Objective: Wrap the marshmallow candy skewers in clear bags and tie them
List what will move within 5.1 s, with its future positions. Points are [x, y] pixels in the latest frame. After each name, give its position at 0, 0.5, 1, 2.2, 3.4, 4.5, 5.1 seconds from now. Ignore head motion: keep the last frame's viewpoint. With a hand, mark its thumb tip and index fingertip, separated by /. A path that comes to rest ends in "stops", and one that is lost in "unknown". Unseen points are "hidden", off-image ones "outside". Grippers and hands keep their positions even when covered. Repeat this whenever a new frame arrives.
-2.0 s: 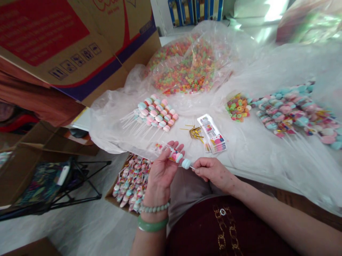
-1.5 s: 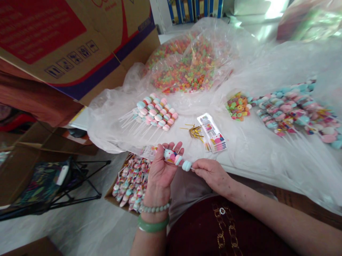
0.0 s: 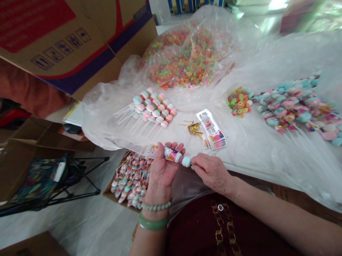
blue and pink marshmallow skewer: [180, 158] [182, 157] [180, 158] [181, 158] [179, 159] [176, 155] [175, 150]
clear printed candy bag: [165, 153] [168, 153] [169, 152] [167, 152] [166, 152] [167, 151] [169, 148]
left hand: [160, 144]/[168, 145] [167, 143]/[173, 147] [166, 144]/[175, 147] [167, 144]/[174, 144] [166, 145]/[173, 145] [166, 144]/[173, 146] [179, 144]/[181, 145]
right hand: [193, 166]/[192, 170] [194, 161]/[197, 163] [191, 165]/[193, 171] [192, 168]/[192, 168] [190, 168]/[190, 169] [192, 165]/[191, 169] [195, 160]/[191, 159]

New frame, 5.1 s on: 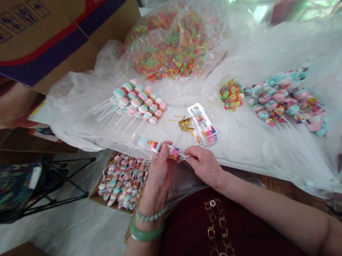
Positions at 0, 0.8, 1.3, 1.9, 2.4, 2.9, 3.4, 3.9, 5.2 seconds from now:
blue and pink marshmallow skewer: [165, 149] [156, 147] [160, 150] [150, 138] [145, 135] [167, 133] [195, 133] [193, 127] hidden
clear printed candy bag: [158, 147] [152, 146] [157, 148] [150, 135] [145, 132] [168, 129] [196, 130] [194, 123] hidden
gold twist tie: hidden hidden hidden hidden [177, 113] [174, 144] [192, 144] [198, 142] hidden
left hand: [168, 143]/[170, 144] [173, 146]/[180, 145] [177, 158]/[181, 160] [151, 152]/[155, 158] [146, 146]/[150, 152] [167, 144]/[170, 150] [194, 143]/[191, 151] [195, 139]/[192, 146] unknown
right hand: [186, 159]/[182, 157] [178, 163]/[174, 160] [183, 158]/[186, 159] [172, 120]/[173, 124] [174, 105]/[171, 108] [176, 148]/[177, 151] [197, 153]/[196, 157] [208, 148]/[205, 151] [194, 156]/[198, 159]

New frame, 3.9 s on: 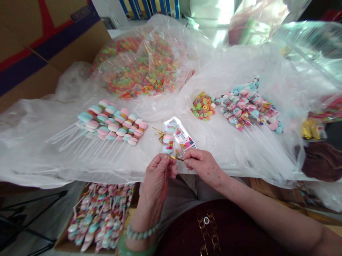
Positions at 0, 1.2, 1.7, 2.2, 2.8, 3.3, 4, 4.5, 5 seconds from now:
blue and pink marshmallow skewer: [169, 144] hidden [171, 128] [184, 167] [237, 110] hidden hidden hidden hidden
clear printed candy bag: [169, 140] hidden [173, 123] [183, 172] [235, 108] hidden hidden hidden hidden
gold twist tie: [176, 158] hidden [164, 143] [186, 155] hidden hidden hidden hidden hidden
clear printed candy bag: hidden hidden hidden hidden hidden [176, 135] [178, 132] [122, 160] [113, 165]
right hand: [187, 162]/[185, 166] [171, 175]/[176, 177] [164, 149]/[163, 150] [188, 159]/[189, 163] [243, 124]/[240, 129] [186, 137]/[187, 133] [194, 126]/[195, 129] [148, 142]/[148, 142] [154, 142]/[152, 143]

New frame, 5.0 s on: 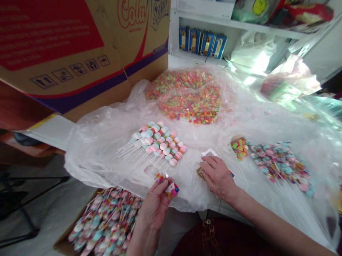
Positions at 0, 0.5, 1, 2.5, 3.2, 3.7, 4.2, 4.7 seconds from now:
clear printed candy bag: [162, 181] [138, 192] [174, 173] [192, 159] [192, 159] [179, 159] [188, 157] [192, 163]
pink and white marshmallow skewer: [178, 156] [178, 156] [191, 156] [203, 169] [197, 168] [189, 168] [188, 161] [190, 164]
left hand: [167, 181]/[166, 178] [148, 190]/[148, 189] [181, 170]/[175, 173] [191, 153]/[192, 155] [197, 158]/[198, 160] [182, 151]/[185, 150] [196, 155]/[198, 160] [202, 160]/[201, 167]
right hand: [202, 171]/[198, 170] [167, 170]/[168, 171] [196, 182]/[195, 184] [216, 179]/[215, 185] [208, 183]/[209, 185] [206, 185]/[201, 184] [202, 175]/[203, 179] [205, 173]/[202, 165]

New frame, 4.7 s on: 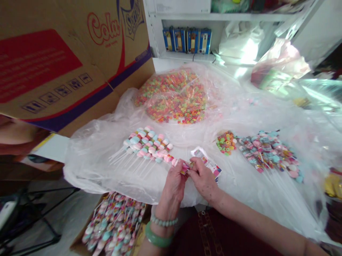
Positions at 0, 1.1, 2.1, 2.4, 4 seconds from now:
clear printed candy bag: [176, 164] [176, 165] [175, 167] [175, 165] [189, 161]
pink and white marshmallow skewer: [177, 164] [177, 167] [174, 171] [174, 169] [188, 163]
gold twist tie: hidden hidden hidden [203, 167] [184, 176]
left hand: [184, 160]/[185, 166] [189, 166]/[192, 164] [174, 180]/[174, 188] [173, 177]/[174, 186] [190, 176]/[188, 183]
right hand: [191, 172]/[188, 165] [187, 173]/[186, 177] [205, 169]/[201, 171] [206, 169]/[203, 172] [189, 177]/[183, 178]

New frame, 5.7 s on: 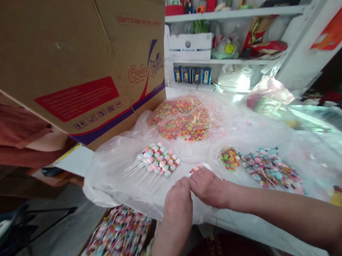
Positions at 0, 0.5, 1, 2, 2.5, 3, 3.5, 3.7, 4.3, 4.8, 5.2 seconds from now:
clear printed candy bag: [196, 171] [194, 197] [227, 196] [278, 159] hidden hidden hidden hidden hidden hidden hidden
pink and white marshmallow skewer: [195, 171] [194, 196] [228, 198] [279, 161] hidden hidden hidden hidden hidden hidden hidden
clear printed candy bag: hidden hidden hidden hidden hidden hidden [214, 176] [212, 174] [160, 210] [141, 216] [165, 199]
pastel marshmallow skewer: [173, 168] [173, 168] [173, 168] [173, 168] [173, 168] [173, 168] [173, 168] [173, 168] [173, 168] [175, 170] [178, 172]
left hand: [189, 190]/[191, 193] [192, 185]/[197, 200] unknown
right hand: [193, 188]/[192, 195] [197, 189]/[202, 193] [241, 209]/[242, 208] [283, 171]/[278, 171] [285, 164]/[284, 158] unknown

